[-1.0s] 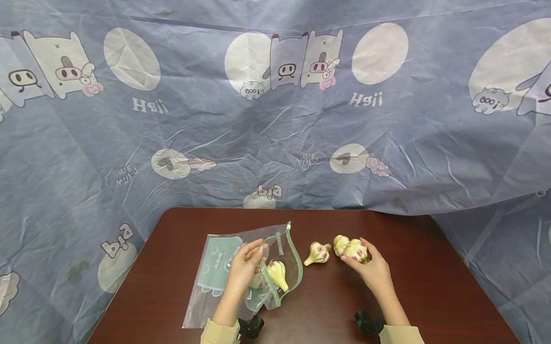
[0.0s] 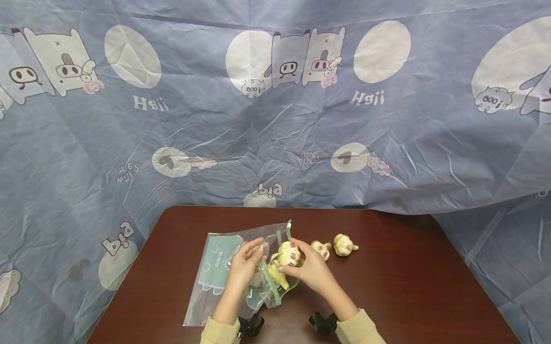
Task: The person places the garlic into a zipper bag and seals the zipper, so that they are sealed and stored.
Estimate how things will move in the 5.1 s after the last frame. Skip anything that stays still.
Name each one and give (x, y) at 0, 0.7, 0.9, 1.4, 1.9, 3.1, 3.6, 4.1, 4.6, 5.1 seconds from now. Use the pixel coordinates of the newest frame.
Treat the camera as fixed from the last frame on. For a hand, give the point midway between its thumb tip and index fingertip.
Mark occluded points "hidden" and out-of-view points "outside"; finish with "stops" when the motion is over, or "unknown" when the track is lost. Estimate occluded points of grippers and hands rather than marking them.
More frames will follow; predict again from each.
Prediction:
garlic bulb: (289, 254) (279, 269) (275, 270) stops
right hand: (291, 253) (281, 270) (277, 272) (271, 272) (280, 260) (328, 247) (352, 247) (361, 248) (357, 245) (350, 243)

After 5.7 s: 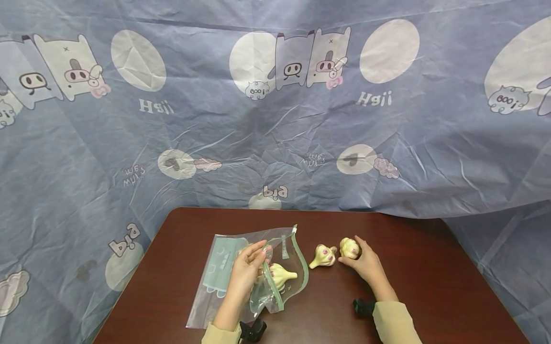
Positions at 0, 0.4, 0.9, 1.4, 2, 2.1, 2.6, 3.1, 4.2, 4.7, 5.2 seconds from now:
garlic bulb: (350, 248) (349, 250) (353, 247) (350, 243) (330, 239) (325, 240) (301, 250) (287, 262) (283, 278) stops
right hand: (355, 247) (355, 249) (358, 247) (355, 241) (334, 239) (329, 240) (304, 251) (292, 262) (285, 278) (284, 280) (287, 275)

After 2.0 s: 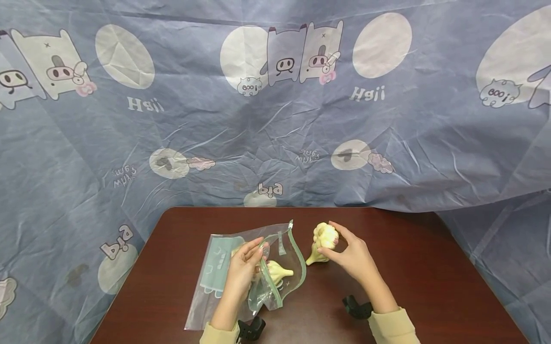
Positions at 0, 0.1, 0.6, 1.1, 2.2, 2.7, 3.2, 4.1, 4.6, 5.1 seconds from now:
garlic bulb: (325, 236) (321, 237) (297, 248) (283, 260) (279, 276) stops
right hand: (330, 236) (325, 237) (300, 249) (288, 260) (282, 276) (280, 278) (284, 273) (325, 248) (337, 246) (337, 247)

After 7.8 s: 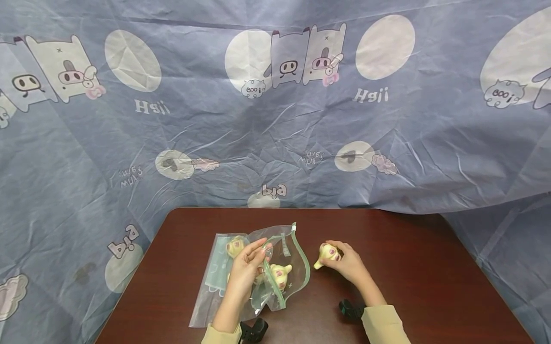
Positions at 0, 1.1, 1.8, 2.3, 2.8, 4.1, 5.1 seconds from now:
garlic bulb: (328, 253) (327, 242) (310, 249) (295, 263) (291, 273) (279, 276) (283, 285)
right hand: (330, 252) (328, 240) (310, 248) (296, 263) (292, 274) (284, 273) (309, 250)

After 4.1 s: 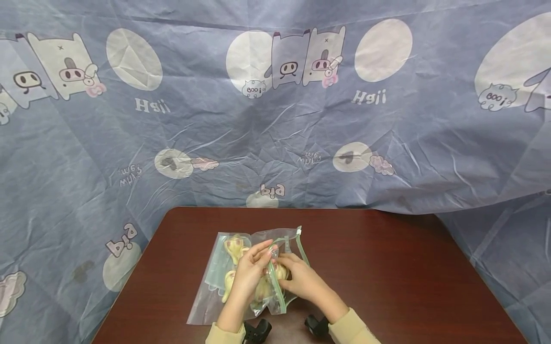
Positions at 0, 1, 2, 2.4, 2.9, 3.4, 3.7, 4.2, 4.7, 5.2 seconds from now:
clear zipper bag with green seal: (249, 273) (250, 273) (255, 276) (256, 278) (257, 282) (258, 284) (261, 285) stops
garlic bulb: (280, 273) (298, 281) stops
left hand: (278, 246) (279, 246) (287, 253) (292, 257) (301, 273) (310, 290) (317, 304) (323, 314) (313, 269) (317, 239)
right hand: (283, 271) (308, 248) (311, 245) (311, 245) (314, 246) (318, 247) (318, 248) (321, 247) stops

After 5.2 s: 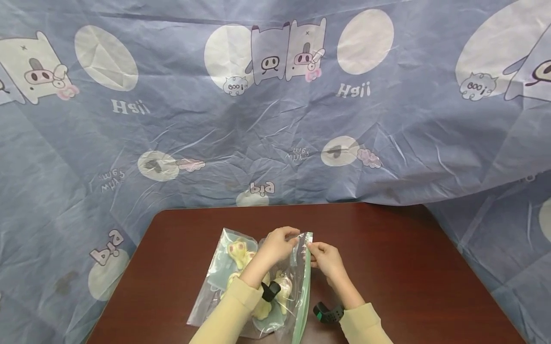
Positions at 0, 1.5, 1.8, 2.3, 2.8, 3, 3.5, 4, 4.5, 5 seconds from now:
right hand: (313, 246) (316, 245) (313, 244) (312, 252) (309, 265) (308, 272) (306, 306) outside (312, 342) (310, 294)

